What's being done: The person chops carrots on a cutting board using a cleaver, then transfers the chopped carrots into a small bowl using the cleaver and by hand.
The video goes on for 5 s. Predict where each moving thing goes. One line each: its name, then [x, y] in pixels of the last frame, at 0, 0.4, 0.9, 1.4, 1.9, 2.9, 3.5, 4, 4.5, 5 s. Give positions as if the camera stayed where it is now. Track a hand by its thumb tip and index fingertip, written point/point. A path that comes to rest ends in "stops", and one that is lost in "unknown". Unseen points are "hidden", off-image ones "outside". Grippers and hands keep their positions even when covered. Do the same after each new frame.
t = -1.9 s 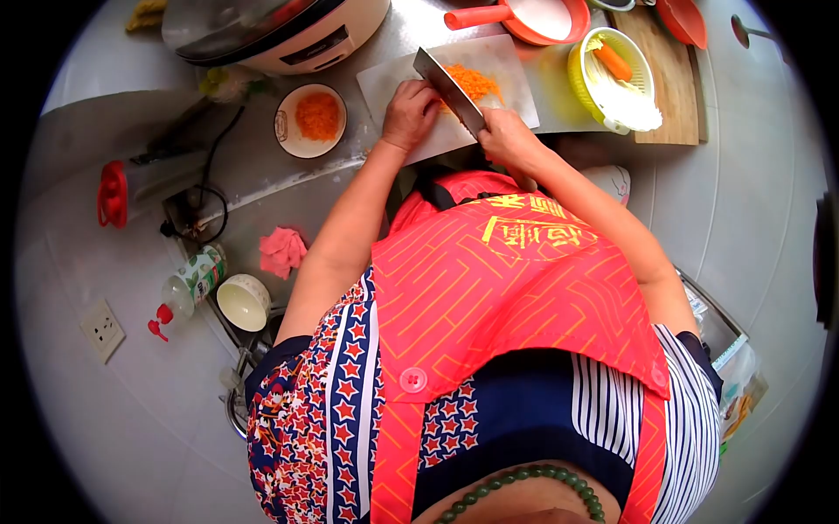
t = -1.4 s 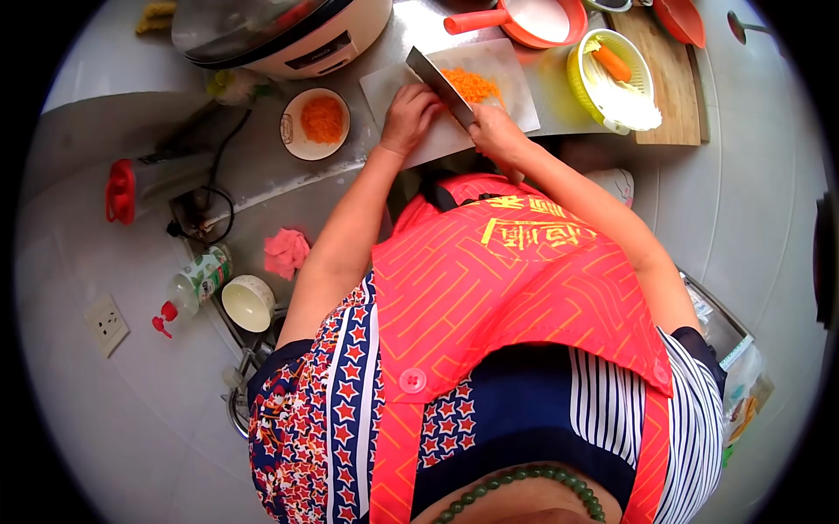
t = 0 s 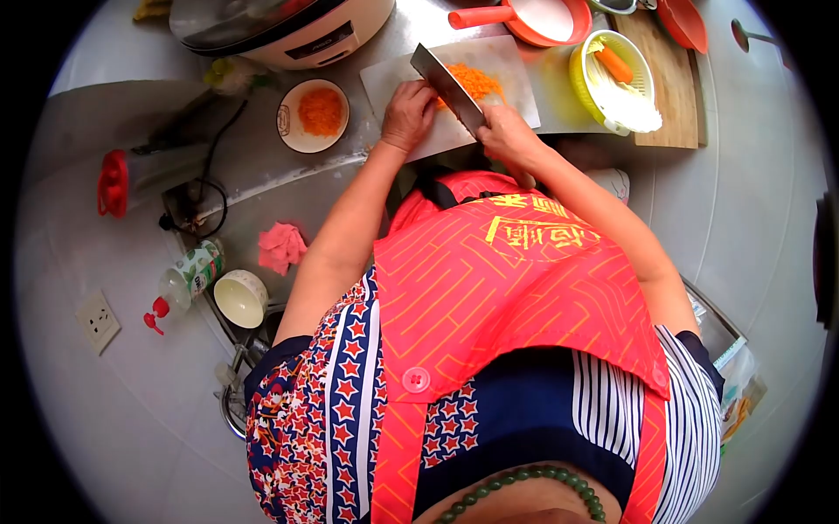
steel cleaver with wooden handle: [452, 94] [441, 88] [450, 86] [450, 93] [445, 85] [443, 87] [433, 87] [439, 93] [434, 88] [450, 90]
left hand: [434, 101]/[434, 94] [434, 103]/[432, 96] [434, 105]/[432, 94] [433, 101]/[432, 95] [431, 101]/[430, 95] [428, 102]/[425, 97] [428, 102]/[427, 96] [425, 102]/[424, 97] [422, 101]/[422, 95] [401, 103]/[400, 84]
right hand: [485, 126]/[479, 123] [469, 124]/[466, 120] [479, 121]/[467, 113] [479, 129]/[474, 127] [472, 119]/[463, 115] [475, 123]/[463, 116] [462, 122]/[458, 119] [471, 125]/[466, 123] [467, 120]/[458, 114] [479, 125]/[476, 123]

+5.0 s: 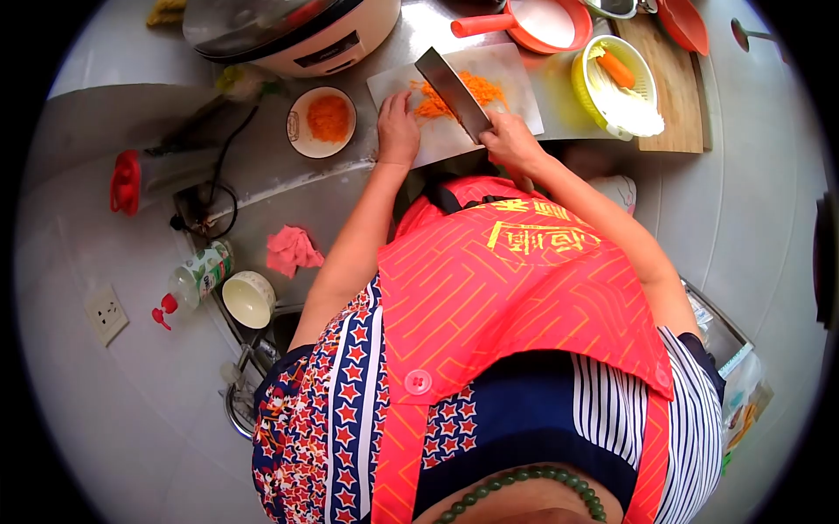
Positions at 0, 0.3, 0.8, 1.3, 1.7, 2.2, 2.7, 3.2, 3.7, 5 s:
steel cleaver with wooden handle: [456, 98] [459, 99] [449, 102] [445, 104] [439, 98] [433, 100] [440, 105] [436, 99] [436, 102] [426, 103]
left hand: [409, 112]/[408, 93] [410, 84]/[418, 73] [419, 108]/[421, 100] [429, 111]/[429, 106] [429, 112]/[427, 107] [429, 113]/[427, 109] [424, 114]/[424, 110] [429, 119]/[426, 109] [419, 115]/[417, 109] [414, 114]/[414, 111]
right hand: [485, 133]/[482, 131] [486, 133]/[485, 131] [482, 136]/[476, 133] [478, 135]/[473, 134] [472, 128]/[465, 125] [466, 132]/[461, 128] [471, 135]/[469, 131] [467, 128]/[460, 120] [468, 133]/[463, 130] [459, 131]/[453, 130]

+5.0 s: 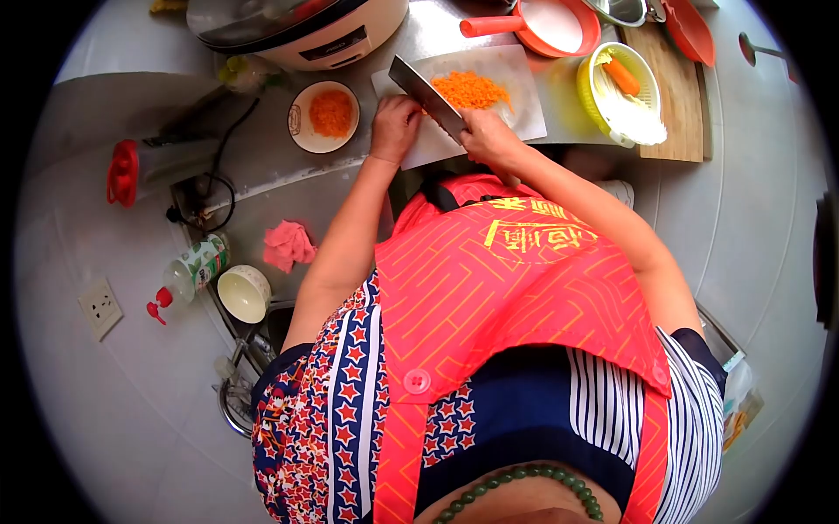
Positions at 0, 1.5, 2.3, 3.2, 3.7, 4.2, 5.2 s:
steel cleaver with wooden handle: [431, 102] [424, 110] [453, 99] [462, 94] [460, 96] [462, 101] [466, 102]
left hand: [419, 112]/[418, 109] [394, 122]/[392, 112] [376, 110]/[384, 94] [376, 128]/[379, 104] [383, 159]/[385, 152] [395, 147]/[394, 142] [435, 127]/[433, 124]
right hand: [464, 132]/[458, 130] [459, 136]/[449, 131] [474, 134]/[469, 127] [481, 130]/[475, 121] [484, 132]/[477, 124] [485, 136]/[479, 129] [488, 138]/[482, 130]

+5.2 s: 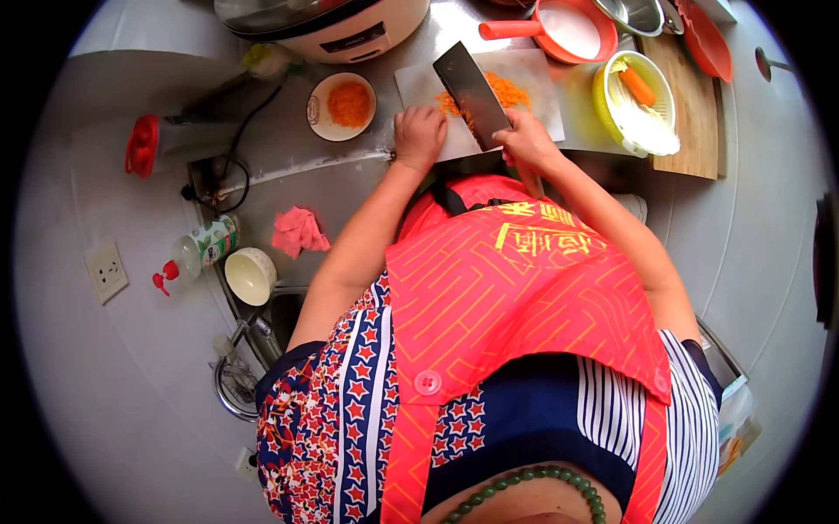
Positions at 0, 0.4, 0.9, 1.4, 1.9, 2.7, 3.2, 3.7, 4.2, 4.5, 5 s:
steel cleaver with wooden handle: [475, 100] [465, 103] [447, 112] [529, 94] [526, 109] [448, 93] [404, 107] [418, 120] [424, 126] [426, 107] [416, 122]
small white bowl with dark rim: [341, 106] [341, 106] [341, 106] [341, 106] [337, 109] [375, 115] [337, 132] stops
left hand: [444, 123]/[442, 120] [432, 106]/[430, 104] [431, 118]/[430, 114] [457, 124]/[456, 117] [363, 126]/[366, 134] [369, 143]/[350, 143] [390, 171]/[405, 121] [380, 127]/[378, 91] [398, 127]/[389, 87] [348, 118]/[342, 94] [384, 160]/[377, 104]
right hand: [494, 135]/[489, 128] [489, 138]/[484, 130] [477, 138]/[473, 129] [569, 118]/[558, 104] [564, 129]/[550, 116] [466, 119]/[466, 112] [421, 126]/[429, 122] [445, 134]/[452, 123] [454, 142]/[456, 131] [470, 155]/[460, 140] [477, 145]/[436, 133]

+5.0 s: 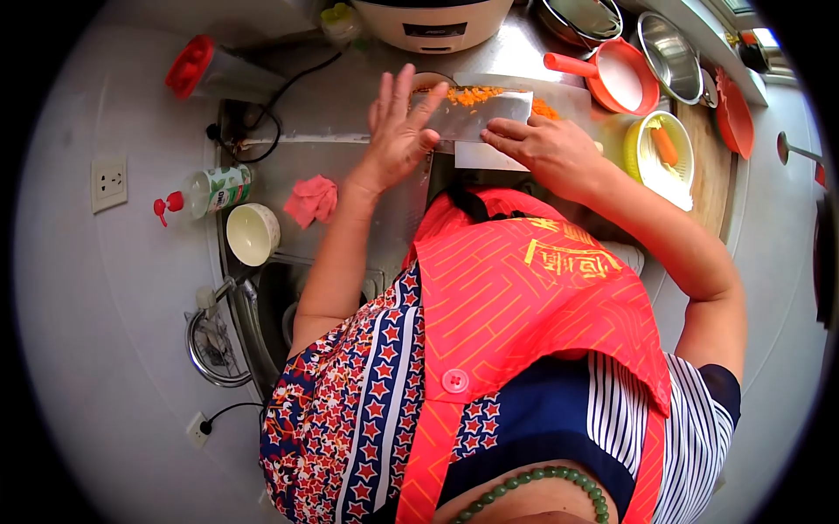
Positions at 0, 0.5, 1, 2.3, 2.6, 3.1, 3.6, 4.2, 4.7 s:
steel cleaver with wooden handle: [477, 115] [483, 120] [490, 110] [468, 122] [481, 114] [482, 115] [476, 122] [593, 169] [578, 185]
left hand: [441, 140]/[442, 89] [460, 150]/[458, 106] [451, 136]/[445, 92] [444, 133]/[435, 93] [478, 150]/[489, 96] [474, 152]/[483, 96] [430, 142]/[420, 97] [498, 136]/[501, 115] [510, 129]/[494, 96]
right hand: [526, 152]/[492, 131] [526, 157]/[498, 140] [539, 148]/[508, 130] [509, 154]/[484, 139] [497, 159]/[482, 150] [496, 164]/[477, 150] [532, 151]/[497, 137] [606, 207]/[602, 197] [585, 223]/[582, 214]

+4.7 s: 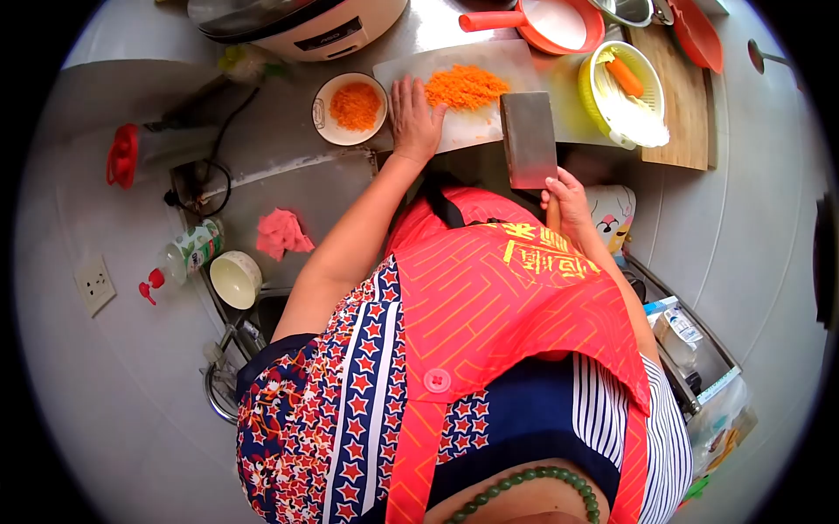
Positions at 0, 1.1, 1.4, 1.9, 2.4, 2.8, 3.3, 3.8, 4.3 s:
steel cleaver with wooden handle: [530, 143] [479, 138] [429, 117] [384, 103] [377, 97] [380, 102] [432, 81] [528, 97] [496, 105]
pile of chopped carrots: [465, 88] [448, 84] [377, 85] [342, 99] [337, 94] stops
left hand: [445, 107]/[419, 79] [471, 107]/[437, 79] [401, 85]/[365, 69] [342, 103]/[339, 72] [340, 122]/[359, 87] [343, 117]/[365, 79] [320, 104]/[322, 70] [402, 80]/[404, 55] [430, 74]/[424, 53]
right hand: [546, 179]/[541, 170] [494, 170]/[486, 160] [455, 142]/[443, 136] [403, 86]/[412, 90] [399, 71]/[409, 75] [403, 77]/[413, 81] [478, 96]/[463, 91] [543, 133]/[537, 122] [518, 139]/[510, 130]

